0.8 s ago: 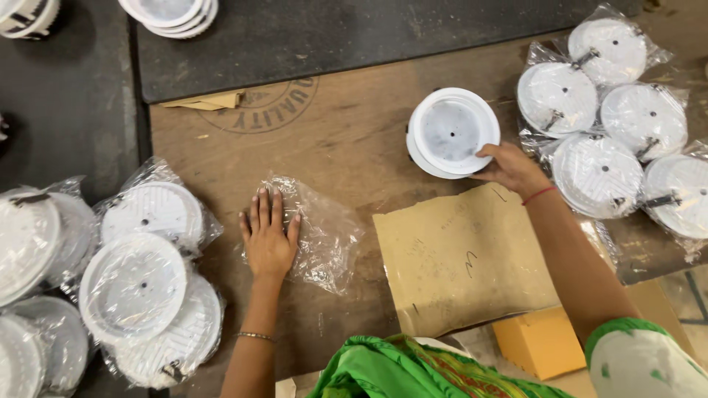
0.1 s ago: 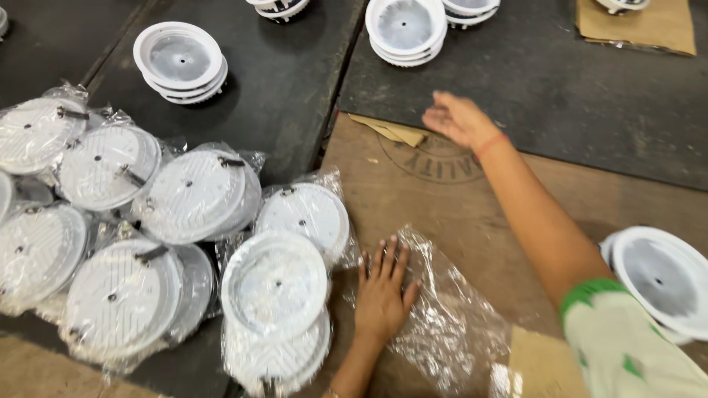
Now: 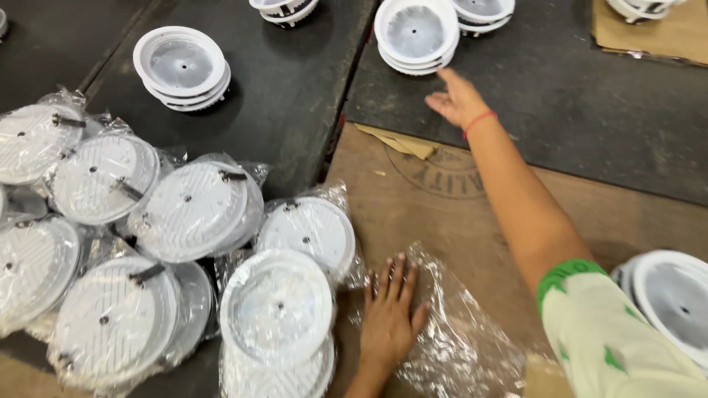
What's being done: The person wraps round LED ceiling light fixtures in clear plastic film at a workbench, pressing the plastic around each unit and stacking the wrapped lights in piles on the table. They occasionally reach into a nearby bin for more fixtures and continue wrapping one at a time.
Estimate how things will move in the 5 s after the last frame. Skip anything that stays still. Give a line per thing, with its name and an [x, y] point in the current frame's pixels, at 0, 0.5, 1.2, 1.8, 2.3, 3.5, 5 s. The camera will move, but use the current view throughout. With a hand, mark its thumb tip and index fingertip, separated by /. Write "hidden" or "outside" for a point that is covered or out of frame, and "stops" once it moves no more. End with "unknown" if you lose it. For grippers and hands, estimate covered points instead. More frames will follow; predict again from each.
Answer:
stack of round white light fixtures: [416, 34] [420, 40] [520, 244] [534, 275] stops
round white light fixture: hidden hidden hidden [535, 272] [626, 341] outside outside
clear plastic bag: [448, 329] [448, 329] [448, 329] [448, 329] [420, 311] outside outside
left hand: [426, 304]/[411, 264] [430, 308]/[414, 268] [419, 288]/[407, 252] [465, 343]/[440, 289] [448, 352]/[462, 324] outside outside
right hand: [439, 62]/[436, 73] [437, 58]/[435, 58] [550, 271]/[549, 260] [509, 326]/[518, 305] [647, 396]/[656, 382] outside outside

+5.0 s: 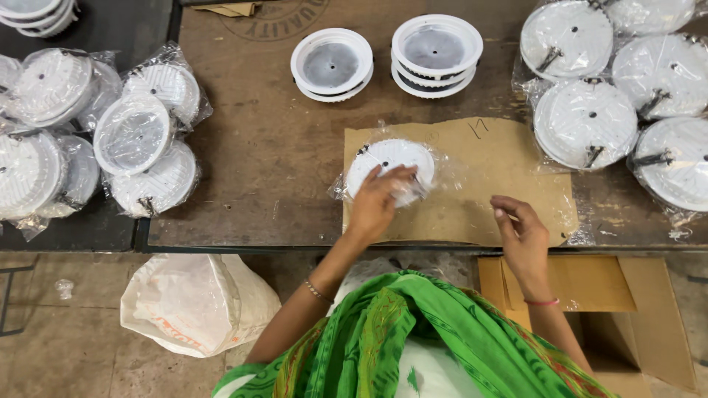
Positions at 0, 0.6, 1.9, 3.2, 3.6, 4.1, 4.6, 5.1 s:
round white light fixture: [388, 170] [377, 214] [339, 196] [360, 207] [353, 208] [360, 204] stops
clear plastic bag: [393, 168] [357, 190] [272, 152] [306, 163] [309, 167] [316, 166] [318, 166] [338, 172]
left hand: [391, 193]/[406, 185] [334, 160]/[355, 161] [320, 148]/[318, 143] [357, 180]/[337, 144] [344, 166]/[346, 154] [334, 185]/[349, 161] [352, 202]/[354, 169] [345, 191]/[346, 177]
right hand: [497, 209]/[493, 198] [400, 163]/[386, 163] [350, 176]/[353, 173] [360, 178]/[359, 171] [362, 180]/[363, 173] [365, 177]/[362, 173] [374, 175]/[361, 170] [354, 176]/[355, 176]

